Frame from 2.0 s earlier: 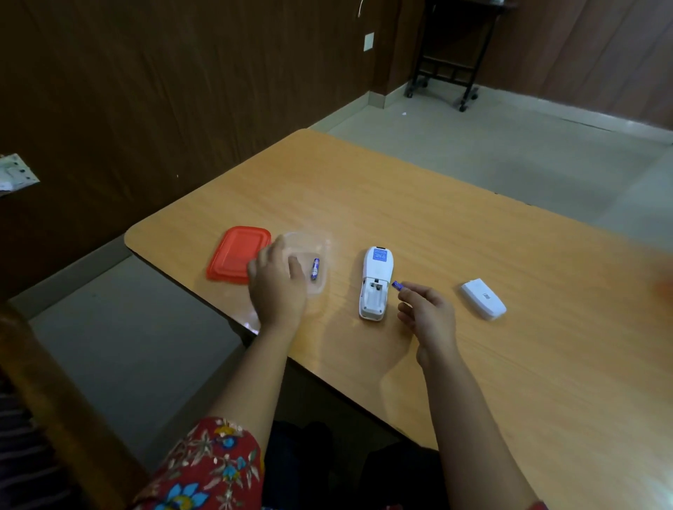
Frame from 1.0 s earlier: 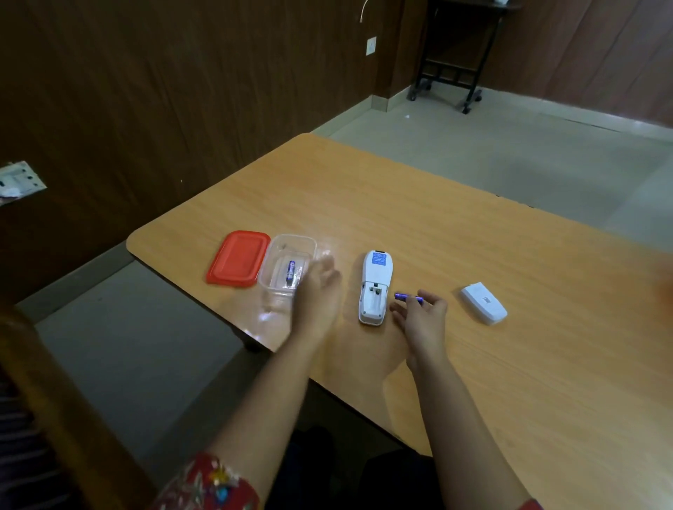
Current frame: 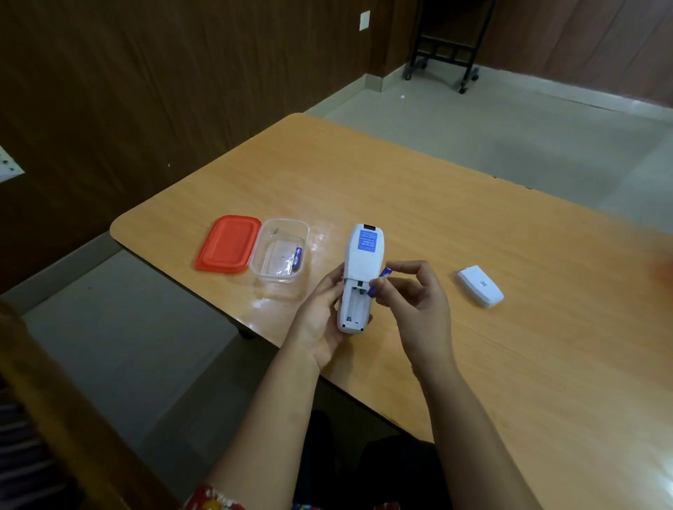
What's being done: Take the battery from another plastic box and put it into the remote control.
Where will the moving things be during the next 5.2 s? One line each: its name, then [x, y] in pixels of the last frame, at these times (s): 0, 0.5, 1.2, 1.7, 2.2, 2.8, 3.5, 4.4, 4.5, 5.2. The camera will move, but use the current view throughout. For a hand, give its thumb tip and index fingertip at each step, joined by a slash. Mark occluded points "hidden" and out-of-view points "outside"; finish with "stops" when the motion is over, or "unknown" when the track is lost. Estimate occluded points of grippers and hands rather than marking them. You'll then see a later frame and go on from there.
white remote control: [361, 278] [355, 276] [345, 274] [251, 252] [251, 250] [336, 259] [348, 267] [364, 269] [365, 271] [360, 275]
white battery cover: [481, 286] [481, 286] [481, 286] [481, 286] [481, 286] [481, 286] [481, 286] [473, 281] [464, 281] [379, 297]
small blue battery: [380, 281] [350, 303] [338, 296] [260, 276] [259, 276] [334, 285] [344, 286] [365, 291] [367, 291] hidden
small blue battery: [297, 259] [297, 259] [297, 259] [290, 263] [295, 219] [333, 281] [347, 280] [373, 286] [375, 285] hidden
left hand: [348, 281]/[356, 262] [342, 281]/[348, 262] [331, 271]/[340, 257] [244, 259]/[237, 244] [241, 259]/[234, 246] [323, 261]/[324, 244] [344, 271]/[342, 255] [362, 273]/[363, 257] [362, 270]/[370, 256] [346, 261]/[371, 260]
right hand: [377, 280]/[384, 269] [351, 294]/[353, 287] [368, 308]/[339, 272] [294, 252]/[285, 234] [301, 225]/[298, 210] [342, 297]/[333, 269] [347, 301]/[357, 278] [463, 288]/[485, 267] [460, 289]/[473, 268] [364, 300]/[379, 274]

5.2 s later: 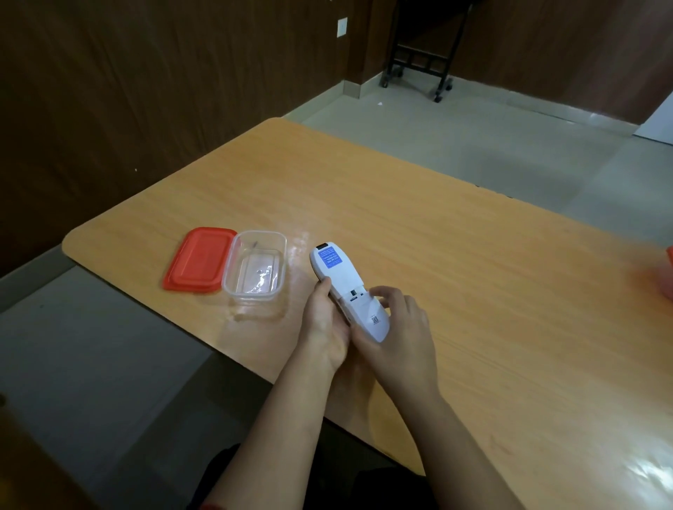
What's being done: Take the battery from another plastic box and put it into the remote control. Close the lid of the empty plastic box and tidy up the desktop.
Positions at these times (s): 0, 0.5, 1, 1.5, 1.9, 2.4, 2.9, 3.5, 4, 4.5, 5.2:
white remote control: [348, 291] [351, 288] [350, 286] [350, 282] [352, 281] [353, 279] [402, 293] [428, 313] [431, 318] stops
red plastic lid: [200, 260] [200, 260] [200, 260] [200, 260] [200, 260] [200, 260] [200, 260] [200, 260] [207, 258] [201, 261] [250, 257]
left hand: [332, 278]/[359, 276] [334, 278]/[353, 275] [347, 279]/[354, 272] [362, 288]/[360, 266] [366, 289]/[364, 269] [364, 285]/[358, 270] [375, 272]/[392, 274] [375, 290]/[388, 287] [198, 266]/[188, 245] [219, 277]/[180, 254] [285, 269]/[266, 250]
right hand: [353, 320]/[369, 291] [354, 318]/[366, 288] [351, 316]/[366, 284] [372, 310]/[354, 319] [373, 308]/[350, 317] [374, 306]/[357, 320] [406, 304]/[399, 314] [442, 329]/[458, 319] [316, 323]/[324, 305] [329, 316]/[332, 302] [326, 297]/[324, 284]

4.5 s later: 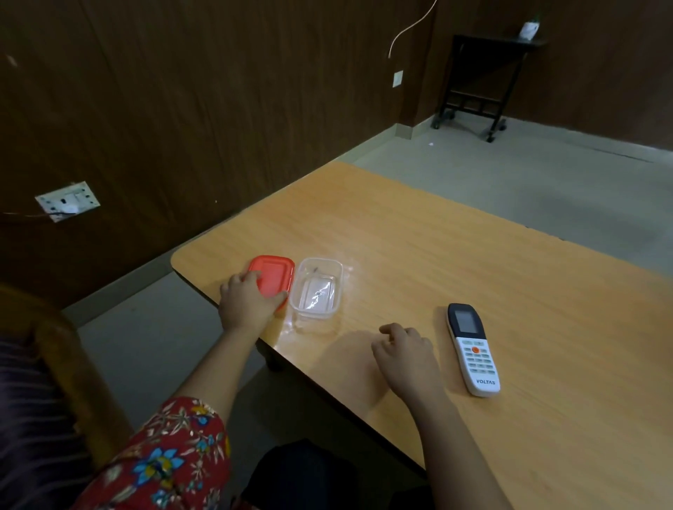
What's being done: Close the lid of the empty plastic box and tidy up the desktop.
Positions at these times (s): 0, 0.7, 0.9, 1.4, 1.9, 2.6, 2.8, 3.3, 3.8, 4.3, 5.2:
clear plastic box: [318, 289] [318, 289] [320, 285] [357, 328] [357, 330] [372, 334] [373, 338] [373, 342] [237, 261] [232, 244] [233, 249]
red plastic lid: [268, 281] [309, 280] [311, 278] [357, 320] [355, 323] [371, 328] [372, 332] [372, 335] [236, 254] [230, 238] [232, 239]
left hand: [286, 294]/[257, 273] [342, 291]/[326, 275] [351, 298]/[329, 266] [373, 340]/[377, 317] [318, 313]/[315, 310] [323, 293]/[339, 316] [331, 295]/[349, 327] [383, 369]/[366, 297] [250, 270]/[224, 249] [242, 256]/[219, 237] [412, 352]/[411, 332]
right hand: [378, 336]/[381, 324] [376, 319]/[374, 308] [379, 319]/[378, 306] [397, 310]/[390, 301] [392, 309]/[385, 305] [412, 291]/[398, 302] [414, 287]/[395, 323] [411, 293]/[391, 320] [352, 340]/[364, 317] [353, 342]/[363, 316] [456, 352]/[484, 329]

